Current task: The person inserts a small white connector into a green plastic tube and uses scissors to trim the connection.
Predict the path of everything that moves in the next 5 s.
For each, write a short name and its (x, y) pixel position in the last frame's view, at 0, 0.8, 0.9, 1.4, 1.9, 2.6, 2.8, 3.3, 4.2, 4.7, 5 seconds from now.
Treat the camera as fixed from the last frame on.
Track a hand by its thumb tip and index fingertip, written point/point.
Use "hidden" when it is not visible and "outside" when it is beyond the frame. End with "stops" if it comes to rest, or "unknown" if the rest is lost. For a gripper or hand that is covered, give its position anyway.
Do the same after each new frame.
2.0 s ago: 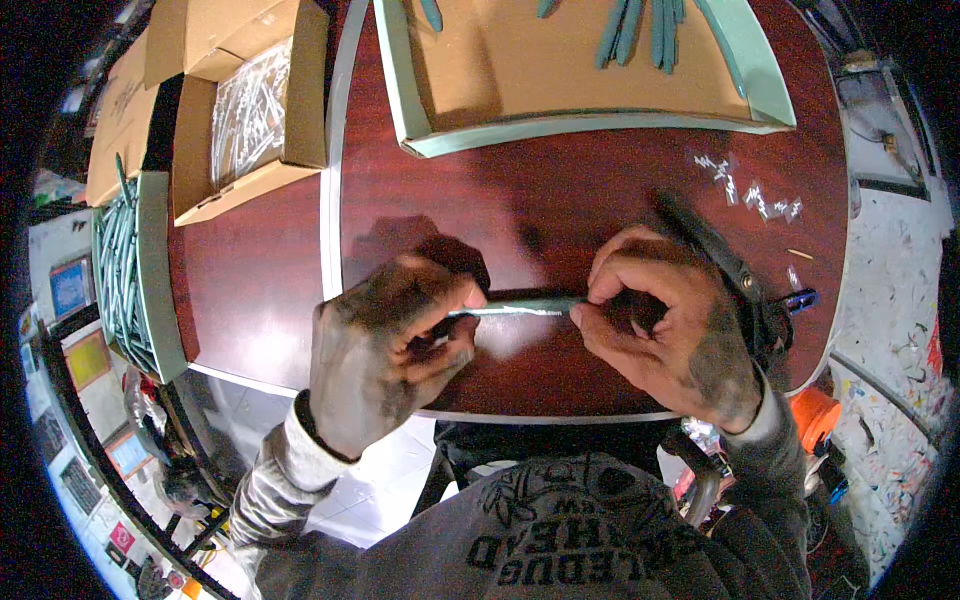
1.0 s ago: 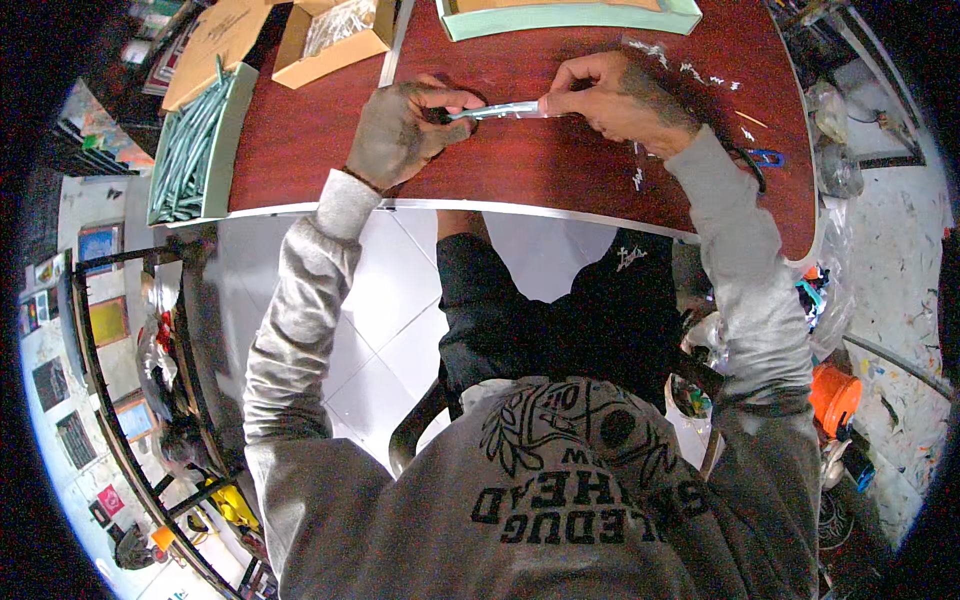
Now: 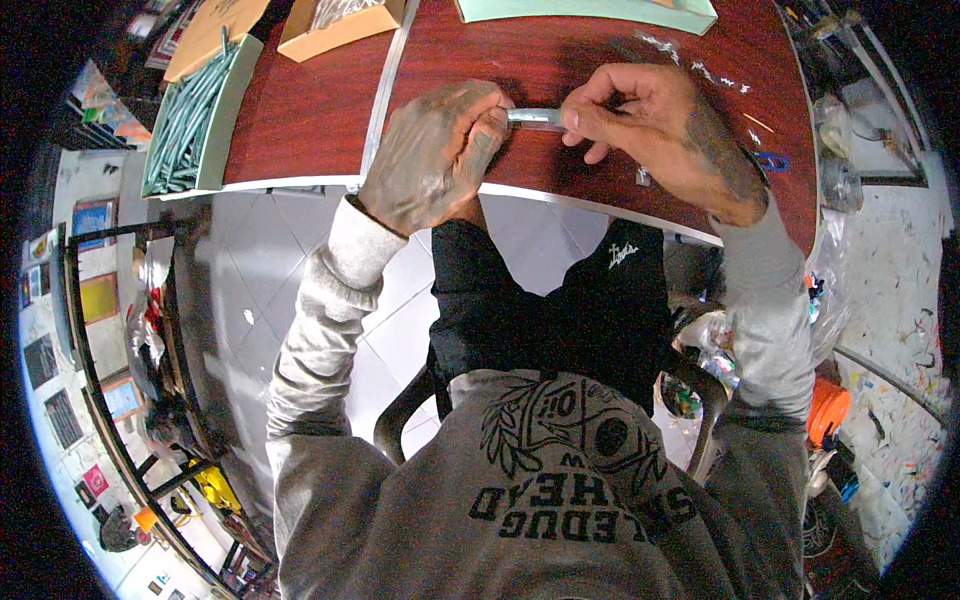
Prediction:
green plastic pen-like tube: (518, 117) (518, 164) (521, 167) (523, 166) (512, 159) (506, 149) (509, 150) (504, 156) (511, 162) stops
clear plastic strip with white print: (533, 117) (535, 169) (537, 171) (537, 169) (526, 166) (536, 169) (527, 164) (513, 188) (493, 184) (498, 182) (504, 177)
left hand: (506, 121)/(492, 119) (518, 169)/(479, 164) (521, 173)/(478, 167) (520, 169)/(474, 166) (505, 159)/(461, 159) (506, 155)/(465, 151) (502, 159)/(461, 155) (500, 165)/(451, 164) (495, 167)/(446, 168) stops
right hand: (570, 121)/(575, 128) (579, 179)/(594, 180) (581, 183)/(597, 183) (582, 186)/(597, 178) (572, 172)/(593, 169) (529, 196)/(545, 154) (545, 172)/(547, 152) (552, 188)/(551, 174) (580, 163)/(591, 164) (588, 164)/(596, 163) (591, 165)/(600, 164)

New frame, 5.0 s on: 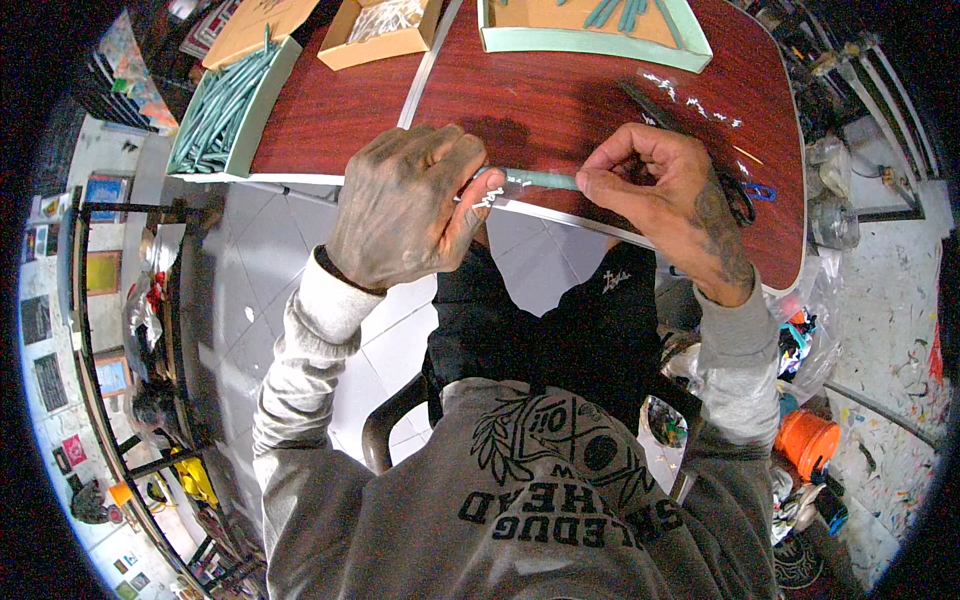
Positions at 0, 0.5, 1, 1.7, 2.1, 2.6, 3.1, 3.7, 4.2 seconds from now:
green plastic pen-like tube: (519, 177) (514, 169) (512, 155) (544, 145) (544, 146) (533, 148) (527, 146) (528, 159) (522, 148)
clear plastic strip with white print: (510, 187) (496, 198) (547, 184) (585, 181) (582, 176) (529, 170) (536, 160) (577, 154) (585, 139)
left hand: (500, 182)/(462, 176) (497, 174)/(458, 174) (499, 166)/(465, 166) (534, 162)/(486, 165) (535, 159)/(488, 166) (522, 159)/(477, 165) (496, 157)/(461, 159) (504, 169)/(464, 171) (494, 159)/(455, 165)
right hand: (586, 183)/(594, 182) (551, 207)/(580, 153) (536, 199)/(567, 173) (556, 171)/(583, 157) (555, 180)/(580, 157) (600, 155)/(620, 148) (622, 143)/(636, 136) (653, 139)/(663, 135) (655, 131)/(662, 124)

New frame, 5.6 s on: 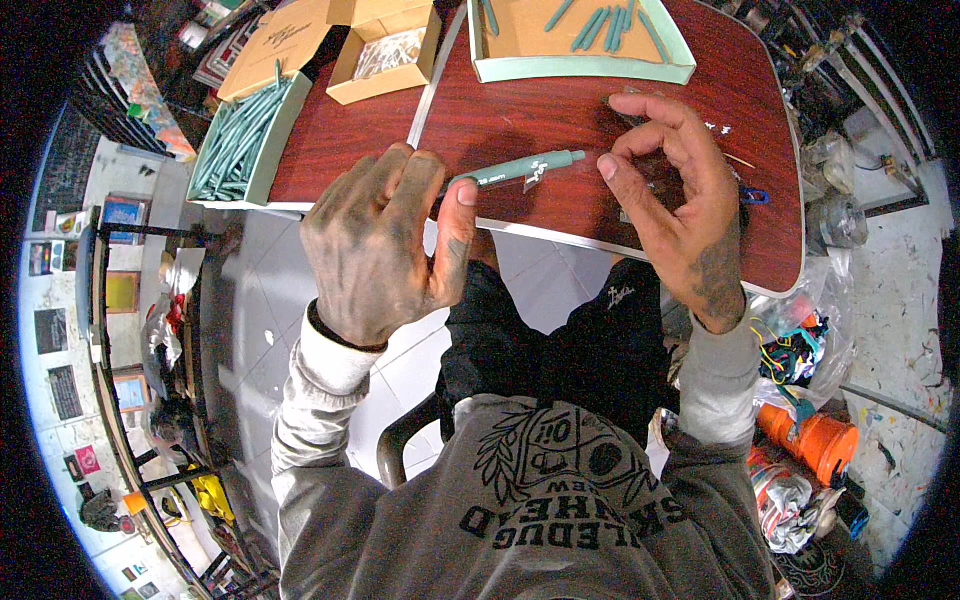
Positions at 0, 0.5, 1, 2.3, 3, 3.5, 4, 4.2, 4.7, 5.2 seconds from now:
green plastic pen-like tube: (498, 172) (497, 172) (492, 178) (506, 162) (480, 147) (484, 145) (480, 149) (480, 149) (487, 146) (490, 167)
clear plastic strip with white print: (540, 169) (535, 177) (550, 173) (539, 158) (546, 130) (574, 118) (577, 118) (577, 117) (546, 132) (553, 145)
left hand: (468, 186)/(433, 193) (467, 183)/(430, 192) (470, 191)/(434, 200) (487, 185)/(448, 194) (448, 162)/(414, 180) (448, 162)/(417, 179) (442, 168)/(410, 186) (442, 166)/(407, 185) (453, 168)/(415, 188) (469, 183)/(428, 197)
right hand: (612, 160)/(622, 104) (602, 167)/(640, 118) (548, 186)/(581, 170) (563, 168)/(574, 158) (626, 120)/(635, 111) (645, 110)/(658, 104) (645, 107)/(653, 103) (641, 107)/(649, 100) (550, 178)/(598, 138) (566, 155)/(577, 141)

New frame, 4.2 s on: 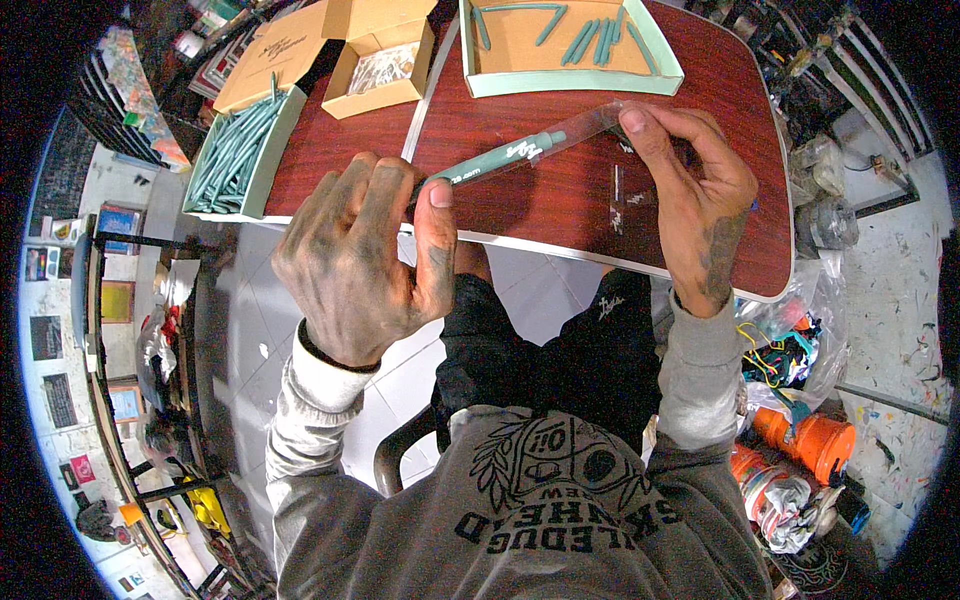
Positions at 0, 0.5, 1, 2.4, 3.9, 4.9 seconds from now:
green plastic pen-like tube: (474, 167) (480, 164) (484, 184) (484, 179) (490, 173) (485, 159)
clear plastic strip with white print: (567, 133) (537, 150) (544, 162) (540, 167) (539, 157) (535, 138)
left hand: (437, 184)/(404, 202) (448, 185)/(411, 205) (464, 200)/(424, 214) (437, 201)/(399, 217) (439, 187)/(410, 216) (455, 183)/(424, 207)
right hand: (629, 123)/(637, 115) (541, 194)/(587, 155) (557, 172)/(567, 158) (569, 148)/(589, 97) (551, 184)/(552, 140) (568, 142)/(573, 125)

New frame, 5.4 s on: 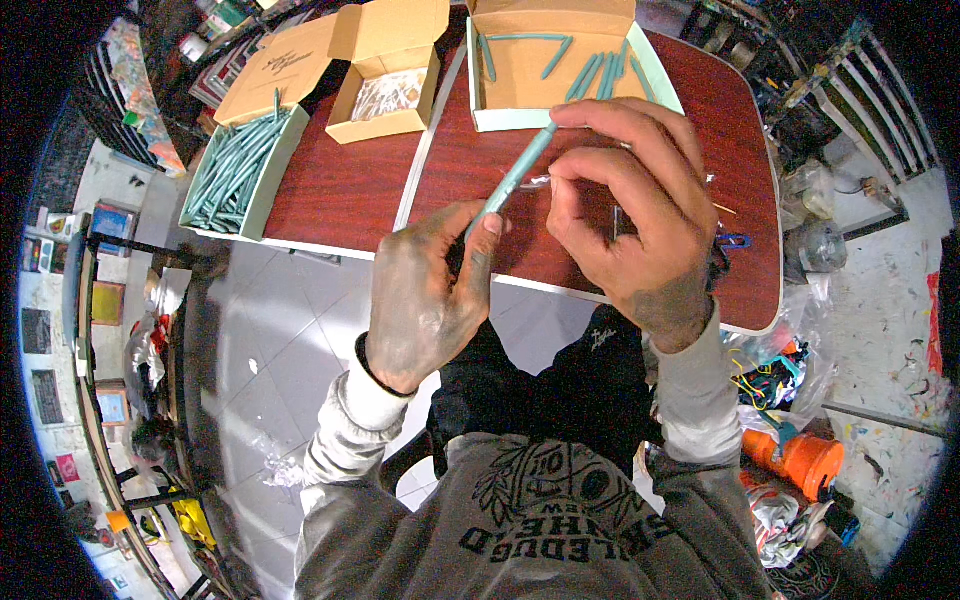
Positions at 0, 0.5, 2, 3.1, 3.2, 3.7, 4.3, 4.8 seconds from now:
green plastic pen-like tube: (510, 180) (529, 212) (533, 188) (538, 219) stops
clear plastic strip with white print: (535, 181) (537, 192) (535, 142) (529, 181) (529, 184) (536, 193) stops
large black scissors: (717, 258) (717, 258) (717, 258) (717, 258) (717, 258) (717, 258) (670, 218) (669, 216)
left hand: (494, 221)/(490, 226) (518, 262)/(543, 243) (538, 296)/(554, 227) (525, 207)/(520, 197) (522, 210)/(519, 200) (525, 210)/(525, 209) stops
right hand: (580, 182)/(585, 171) (565, 158)/(575, 147) (538, 198)/(535, 207) (541, 221)/(541, 229) (538, 220)/(541, 227) (576, 221)/(580, 205) (713, 269)/(710, 232) (710, 287)/(702, 233)

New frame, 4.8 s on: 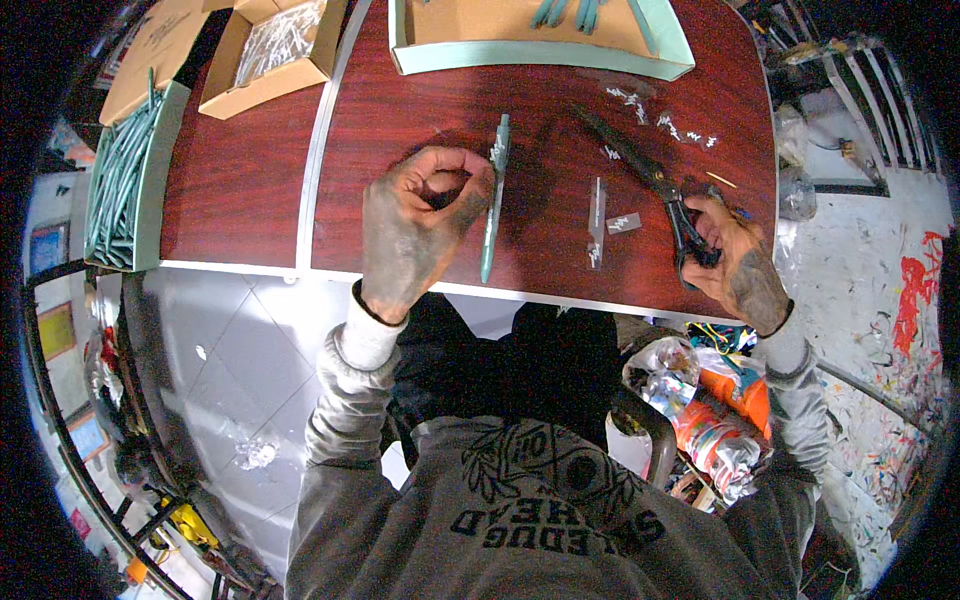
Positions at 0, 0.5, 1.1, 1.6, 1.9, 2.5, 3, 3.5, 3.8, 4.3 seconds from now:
green plastic pen-like tube: (495, 198) (497, 196) (501, 195) (508, 200) (511, 208) (510, 215) (490, 220) (488, 206) (505, 176) (535, 197)
clear plastic strip with white print: (497, 154) (502, 157) (504, 162) (511, 167) (511, 164) (506, 157) (479, 185) (477, 183) (488, 192) (517, 217)
large black scissors: (665, 192) (673, 215) (653, 192) (643, 183) (642, 180) (642, 180) (646, 182) (688, 183) (685, 208) (718, 233)
left hand: (483, 181)/(482, 176) (490, 183)/(484, 172) (492, 189)/(486, 170) (492, 190)/(488, 175) (493, 190)/(496, 177) (495, 190)/(498, 180) (492, 199)/(487, 189) (482, 190)/(477, 180) (495, 199)/(485, 178) (512, 219)/(508, 199)
right hand: (698, 267)/(695, 205) (684, 316)/(701, 224) (670, 274)/(695, 183) (674, 257)/(685, 170) (679, 251)/(683, 169) (682, 246)/(686, 170) (679, 240)/(694, 174) (707, 241)/(719, 201) (717, 278)/(714, 226) (569, 226)/(561, 206)

